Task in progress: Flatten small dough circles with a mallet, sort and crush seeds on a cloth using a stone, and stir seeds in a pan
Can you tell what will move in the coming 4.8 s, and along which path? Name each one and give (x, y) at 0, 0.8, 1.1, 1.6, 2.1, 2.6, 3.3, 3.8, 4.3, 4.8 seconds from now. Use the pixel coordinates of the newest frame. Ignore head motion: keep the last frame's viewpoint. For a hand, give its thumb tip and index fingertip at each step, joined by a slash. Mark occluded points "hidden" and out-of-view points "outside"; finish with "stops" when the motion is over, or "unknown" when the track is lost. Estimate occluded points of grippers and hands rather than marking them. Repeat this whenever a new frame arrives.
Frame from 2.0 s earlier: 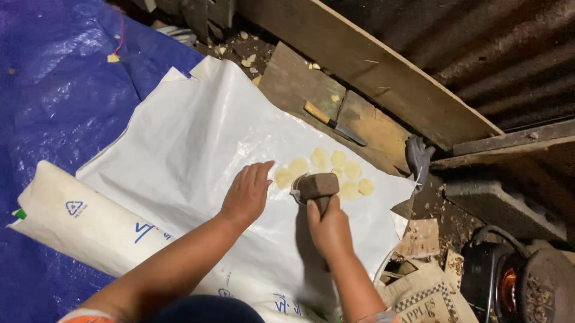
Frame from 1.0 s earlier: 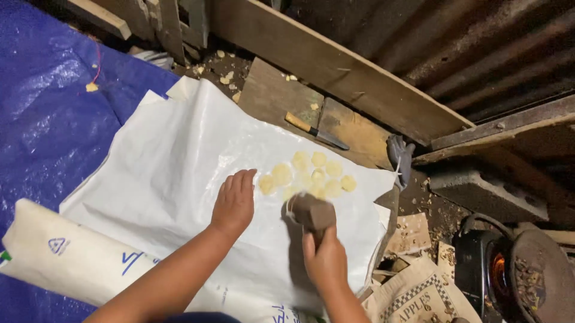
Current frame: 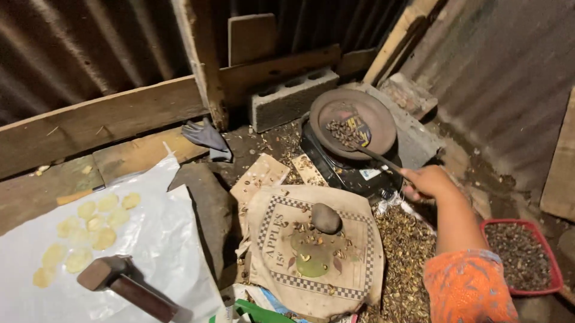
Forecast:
round gray stone: (326, 218) (326, 218) (326, 218) (326, 218) (326, 218) (333, 247) (328, 249) (318, 236) (314, 242) (312, 233)
patterned spatula with long handle: (377, 157) (367, 149) (369, 158) stops
handful of seeds: hidden hidden (339, 122) (339, 135) (321, 182) (298, 242) stops
left hand: outside (289, 217)/(295, 220) (274, 220)/(281, 220) (277, 173)/(288, 172) (306, 238)/(306, 238) (309, 253)/(304, 247) (292, 244)/(292, 239) (288, 244)/(288, 237) (296, 242)/(292, 230) (285, 242)/(287, 230)
right hand: (397, 179)/(407, 186) (382, 149)/(387, 150) (328, 127)/(342, 119) (339, 136)/(338, 133) (335, 253)/(331, 241) (329, 256)/(333, 234) (319, 255)/(326, 240) (309, 244)/(312, 224) (312, 250)/(309, 232) (308, 238)/(311, 223)

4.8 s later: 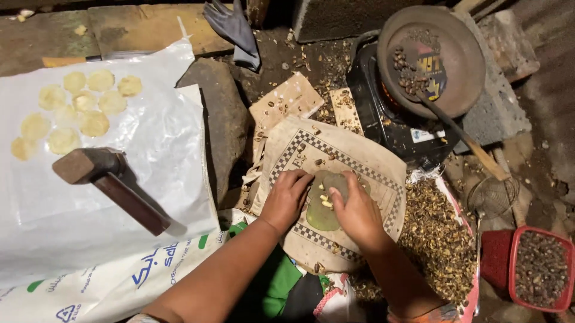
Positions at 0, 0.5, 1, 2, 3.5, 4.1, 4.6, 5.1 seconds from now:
round gray stone: (338, 186) (323, 182) (326, 182) (309, 180) (362, 189) (367, 185) stops
left hand: (307, 189)/(313, 177) (304, 191)/(305, 172) (307, 180)/(306, 177) (294, 175)/(297, 162) (302, 198)/(306, 182) (316, 193)/(319, 185) (314, 194)/(317, 187) (279, 231)/(286, 228)
right hand: (335, 193)/(343, 176) (317, 196)/(319, 175) (322, 196)/(324, 176) (306, 191)/(309, 170) (343, 203)/(353, 174) (337, 132)/(338, 131) (324, 116)/(320, 114) (338, 117)/(339, 110)

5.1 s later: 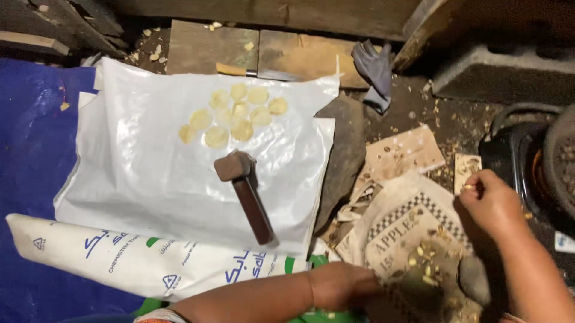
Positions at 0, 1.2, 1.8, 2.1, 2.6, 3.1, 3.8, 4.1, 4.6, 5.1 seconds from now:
mallet with dark wooden handle: (243, 188) (243, 188) (243, 188) (243, 188) (243, 188) (243, 188) (242, 188) (272, 183) (326, 113) (297, 125)
handful of seeds: (427, 267) (446, 277) (459, 277) (443, 277) (397, 274) (432, 273) hidden hidden hidden hidden
left hand: (365, 291)/(371, 290) outside (414, 279)/(419, 268) (421, 266)/(424, 266) (408, 264)/(422, 264) (437, 283)/(437, 277) (154, 110)/(179, 115) (228, 138)/(232, 131) (268, 128)/(264, 123) (225, 133)/(231, 125)
right hand: (468, 196)/(471, 188) (443, 287)/(443, 281) (460, 288)/(455, 282) (457, 296)/(450, 284) (442, 282)/(440, 281) (464, 295)/(470, 296) (227, 214)/(249, 194) (250, 195)/(266, 190) (284, 124)/(296, 119) (270, 130)/(296, 134)

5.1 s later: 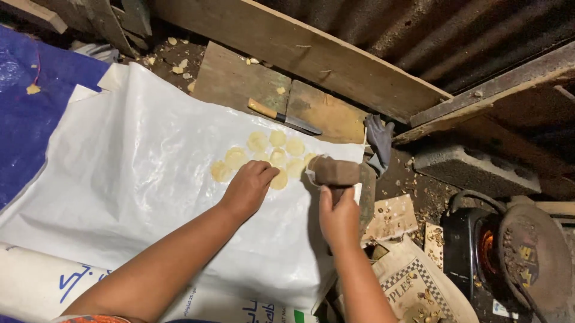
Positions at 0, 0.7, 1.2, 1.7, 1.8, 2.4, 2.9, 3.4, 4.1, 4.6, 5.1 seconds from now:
mallet with dark wooden handle: (336, 184) (331, 190) (335, 185) (348, 200) (306, 198) (343, 190) (320, 188) (317, 193) (307, 201) (309, 213) (309, 213)
white plastic sheet: (180, 184) (180, 184) (180, 184) (180, 184) (180, 184) (180, 184) (180, 184) (180, 184) (175, 191) (198, 194) (199, 194)
pale peeled kernels: hidden hidden hidden hidden hidden hidden hidden (431, 322) (431, 322) (431, 322) outside
left hand: (272, 179)/(278, 173) (269, 191)/(270, 178) (269, 189)/(267, 185) (284, 190)/(284, 182) (265, 191)/(266, 180) (288, 196)/(294, 182) (253, 206)/(256, 198) (253, 205)/(259, 197) (264, 256)/(262, 215) (267, 255)/(268, 216) (268, 256)/(267, 214)
right hand: (323, 188)/(338, 193) (320, 194)/(332, 201) (324, 190)/(339, 190) (321, 211)/(337, 205) (297, 211)/(318, 205) (325, 200)/(334, 206) (305, 201)/(322, 205) (305, 197)/(325, 197) (301, 213)/(314, 209) outside outside

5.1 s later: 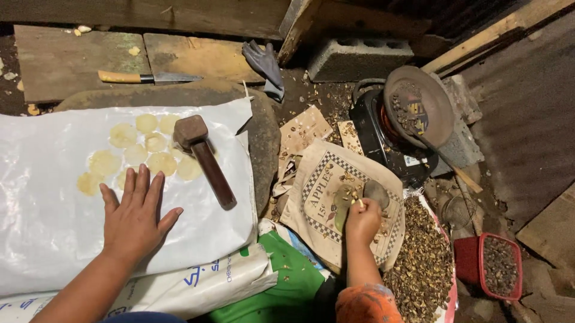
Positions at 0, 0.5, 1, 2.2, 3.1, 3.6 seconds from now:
mallet with dark wooden handle: (202, 154) (202, 154) (202, 154) (121, 100) (83, 92) (96, 103)
white plastic sheet: (103, 193) (90, 195) stops
pale peeled kernels: (359, 203) (316, 187) (110, 213) (61, 132) (38, 139) hidden
left hand: (178, 209)/(159, 173) (214, 217)/(232, 220) (131, 214)/(149, 203) (80, 138)/(54, 112) (63, 142)/(43, 122) (54, 165)/(31, 145)
right hand: (360, 206)/(363, 206) (318, 194)/(318, 189) (217, 181)/(227, 161) (112, 126)/(129, 120) (55, 112)/(87, 109) (76, 126)/(108, 116)

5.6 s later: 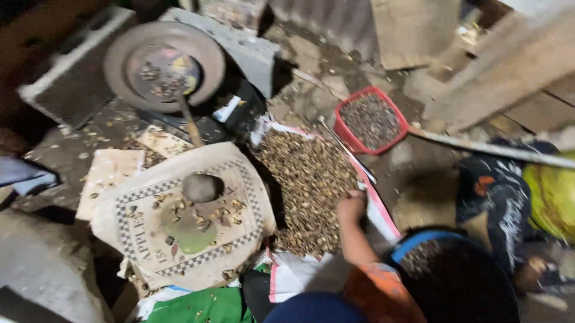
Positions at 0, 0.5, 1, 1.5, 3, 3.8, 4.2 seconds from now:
patterned spatula with long handle: (186, 112) (186, 112) (186, 112) (186, 112) (208, 51) (198, 75) (217, 64)
wire mesh strainer: (319, 117) (312, 110) (321, 103) (315, 78) (119, 76) (135, 77) (146, 81)
right hand: (344, 191)/(347, 192) (378, 183)/(380, 185) (357, 169)/(361, 169) (281, 183)/(275, 191) (213, 93)/(216, 89) (210, 105)/(215, 100) (237, 122)/(239, 108)

